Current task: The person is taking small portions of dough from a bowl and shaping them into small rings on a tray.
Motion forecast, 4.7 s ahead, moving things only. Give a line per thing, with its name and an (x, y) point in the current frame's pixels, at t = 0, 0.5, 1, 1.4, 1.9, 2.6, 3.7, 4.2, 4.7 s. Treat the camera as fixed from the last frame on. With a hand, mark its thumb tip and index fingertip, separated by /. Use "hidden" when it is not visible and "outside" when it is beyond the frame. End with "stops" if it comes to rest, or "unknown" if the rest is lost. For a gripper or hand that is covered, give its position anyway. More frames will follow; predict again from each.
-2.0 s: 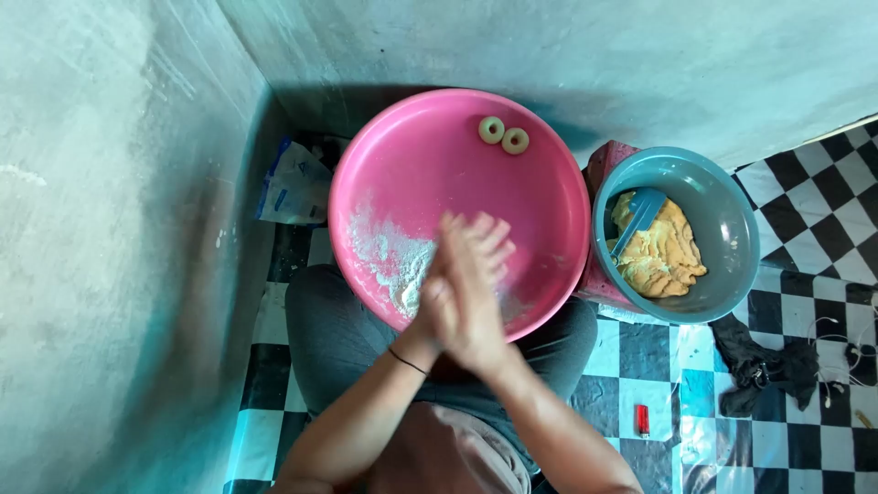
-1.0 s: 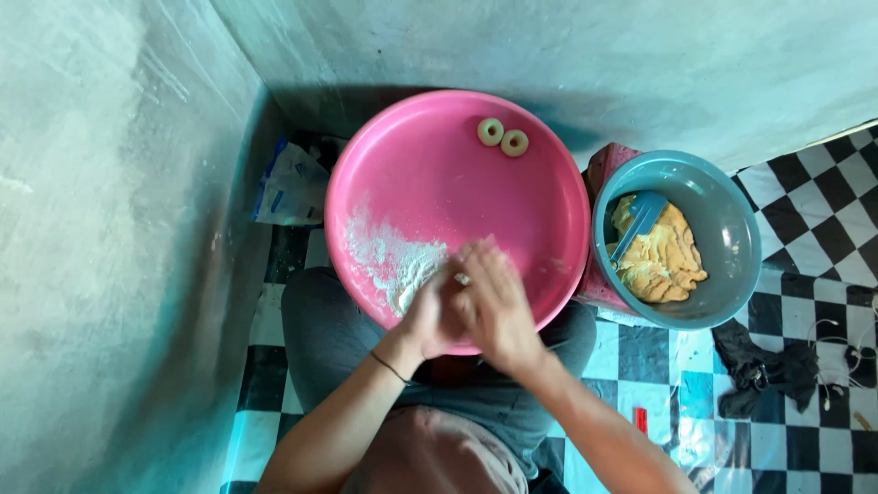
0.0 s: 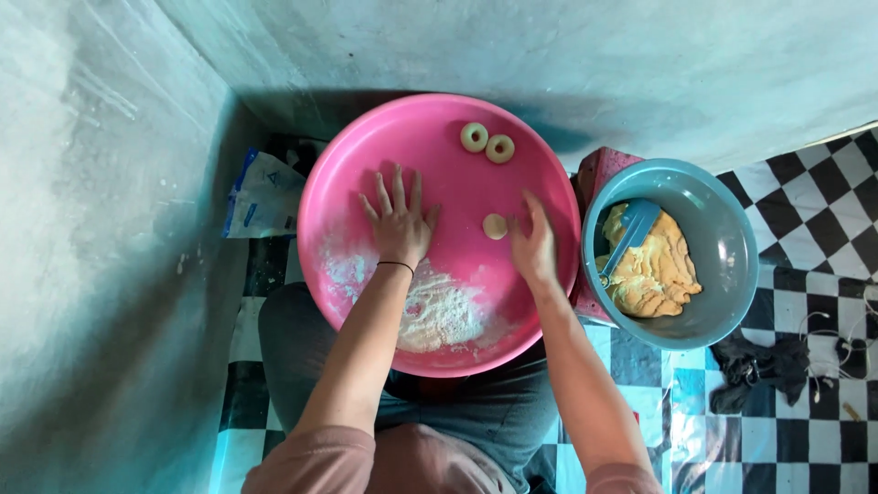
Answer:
right hand: (506, 217)/(521, 190) (486, 234)/(501, 224) (486, 224)/(504, 213) (486, 218)/(496, 207) (487, 229)/(494, 223) (454, 214)/(459, 200) (457, 252)/(451, 230) (465, 263)/(467, 252) (473, 260)/(477, 247)

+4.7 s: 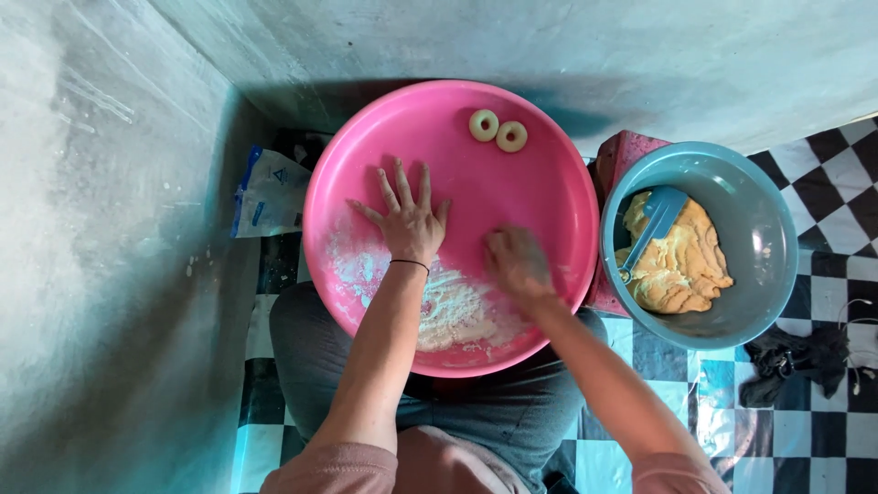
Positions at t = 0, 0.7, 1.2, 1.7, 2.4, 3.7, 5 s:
left hand: (447, 200)/(425, 168) (450, 197)/(427, 165) (449, 197)/(427, 165) (450, 195)/(426, 165) (450, 195)/(426, 163) (448, 195)/(425, 163) (476, 225)/(508, 216)
right hand: (482, 257)/(487, 243) (472, 209)/(481, 191) (464, 208)/(474, 190) (463, 214)/(467, 189) (480, 228)/(476, 243) (487, 188)/(498, 170) (528, 317)/(531, 241)

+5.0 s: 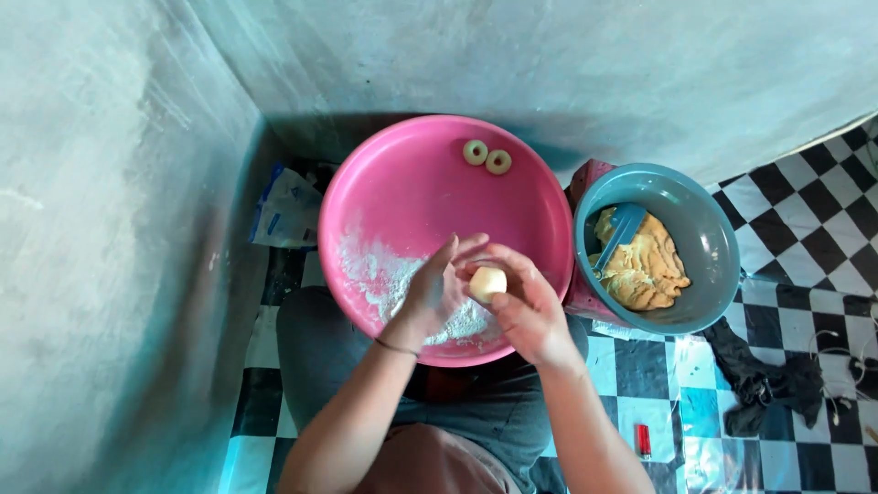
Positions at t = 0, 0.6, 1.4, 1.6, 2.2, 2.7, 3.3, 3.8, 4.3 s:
small ball of dough: (487, 284) (473, 297) (454, 294) (458, 297) (461, 303) (435, 307) (441, 311) (449, 319) (447, 319)
left hand: (452, 237)/(479, 234) (467, 272)/(485, 244) (433, 259)/(465, 237) (432, 258)/(470, 237) (420, 265)/(458, 232) (418, 261)/(447, 240) (422, 265)/(464, 245) (425, 268)/(470, 250) (416, 262)/(461, 244)
right hand: (492, 299)/(493, 243) (460, 312)/(477, 274) (446, 341)/(443, 295) (443, 340)/(449, 294) (459, 314)/(469, 269) (438, 331)/(445, 297) (446, 356)/(445, 300) (443, 343)/(451, 280) (445, 333)/(453, 300)

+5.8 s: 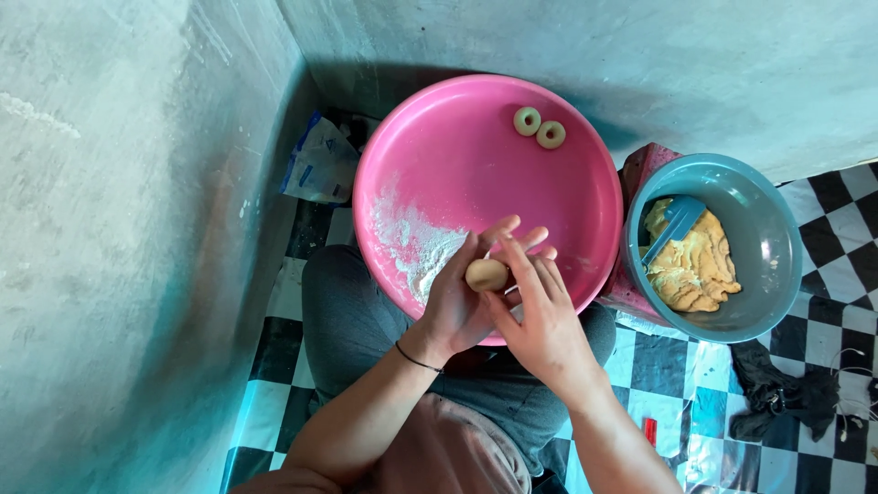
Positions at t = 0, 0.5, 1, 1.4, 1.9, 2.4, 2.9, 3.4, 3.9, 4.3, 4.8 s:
small ball of dough: (487, 274) (487, 266) (484, 279) (471, 268) (477, 277) (480, 279) (484, 287) (496, 296) (494, 299) (488, 291) (487, 294)
left hand: (471, 233)/(515, 216) (466, 230)/(505, 208) (469, 235)/(506, 222) (444, 226)/(489, 207) (465, 240)/(497, 218) (471, 245)/(501, 215) (468, 229)/(527, 225) (478, 235)/(536, 218) (481, 248)/(523, 225) (476, 249)/(510, 210) (461, 231)/(509, 218)
right hand: (486, 289)/(504, 237) (486, 288)/(504, 238) (483, 292)/(488, 257) (473, 318)/(479, 259) (471, 327)/(482, 262) (493, 314)/(515, 251) (523, 296)/(516, 239) (536, 311)/(506, 270) (500, 316)/(497, 273) (500, 292)/(515, 251) (484, 308)/(484, 274)

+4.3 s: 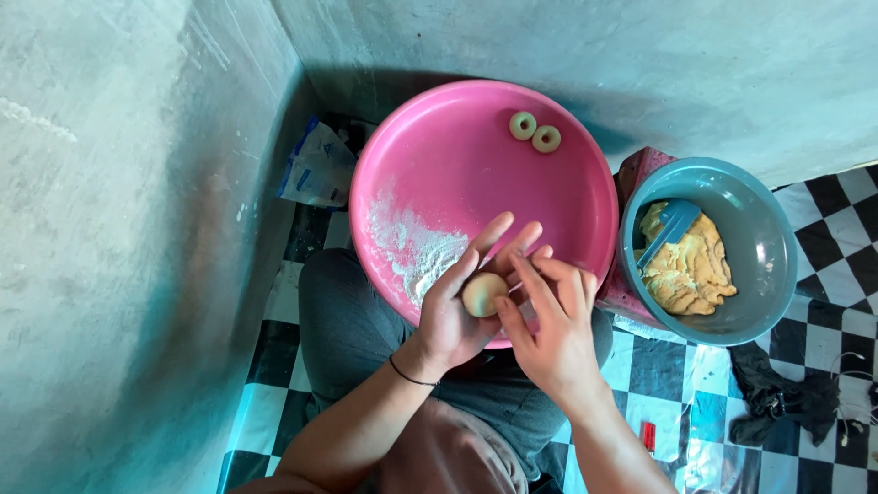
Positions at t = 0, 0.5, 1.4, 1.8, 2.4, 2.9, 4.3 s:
small ball of dough: (484, 295) (484, 299) (468, 285) (473, 289) (448, 259) (464, 257) (481, 272)
left hand: (472, 254)/(506, 215) (458, 236)/(505, 223) (443, 244)/(481, 216) (460, 249)/(494, 215) (445, 238)/(462, 228) (436, 228)/(477, 222) (466, 248)/(494, 240)
right hand: (496, 297)/(510, 256) (481, 313)/(480, 278) (467, 320)/(476, 274) (494, 295)/(500, 252) (493, 277)/(491, 250) (474, 309)/(479, 282) (490, 300)/(489, 271)

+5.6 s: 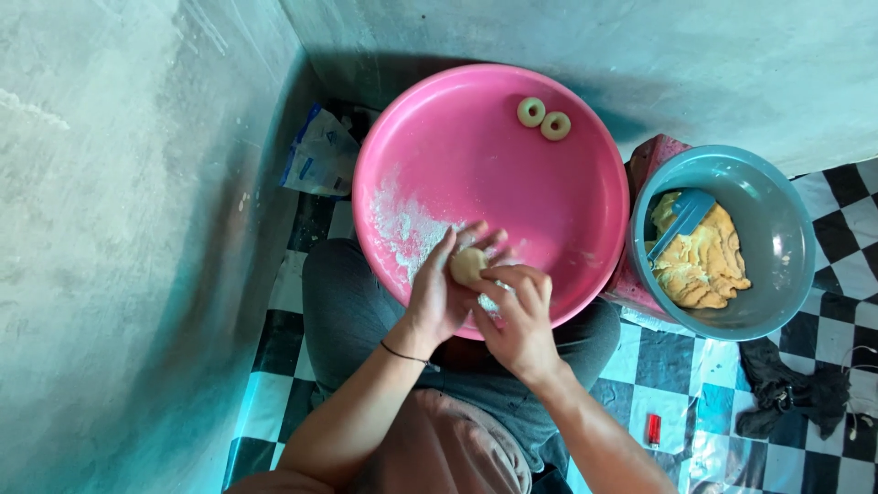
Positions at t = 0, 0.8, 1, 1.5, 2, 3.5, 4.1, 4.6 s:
small ball of dough: (469, 266) (464, 261) (467, 267) (471, 267) (503, 260) (493, 267) (491, 272) (490, 276)
left hand: (450, 229)/(483, 223) (445, 224)/(481, 211) (446, 228)/(488, 218) (450, 229)/(489, 220) (487, 262)/(496, 232) (491, 274)/(487, 271) (483, 252)/(498, 270) (484, 258)/(510, 262)
right hand: (468, 297)/(471, 279) (488, 293)/(479, 266) (489, 296)/(471, 274) (476, 299)/(476, 270) (499, 274)/(510, 262) (501, 271)/(491, 246) (493, 276)/(490, 248) (504, 274)/(497, 250)

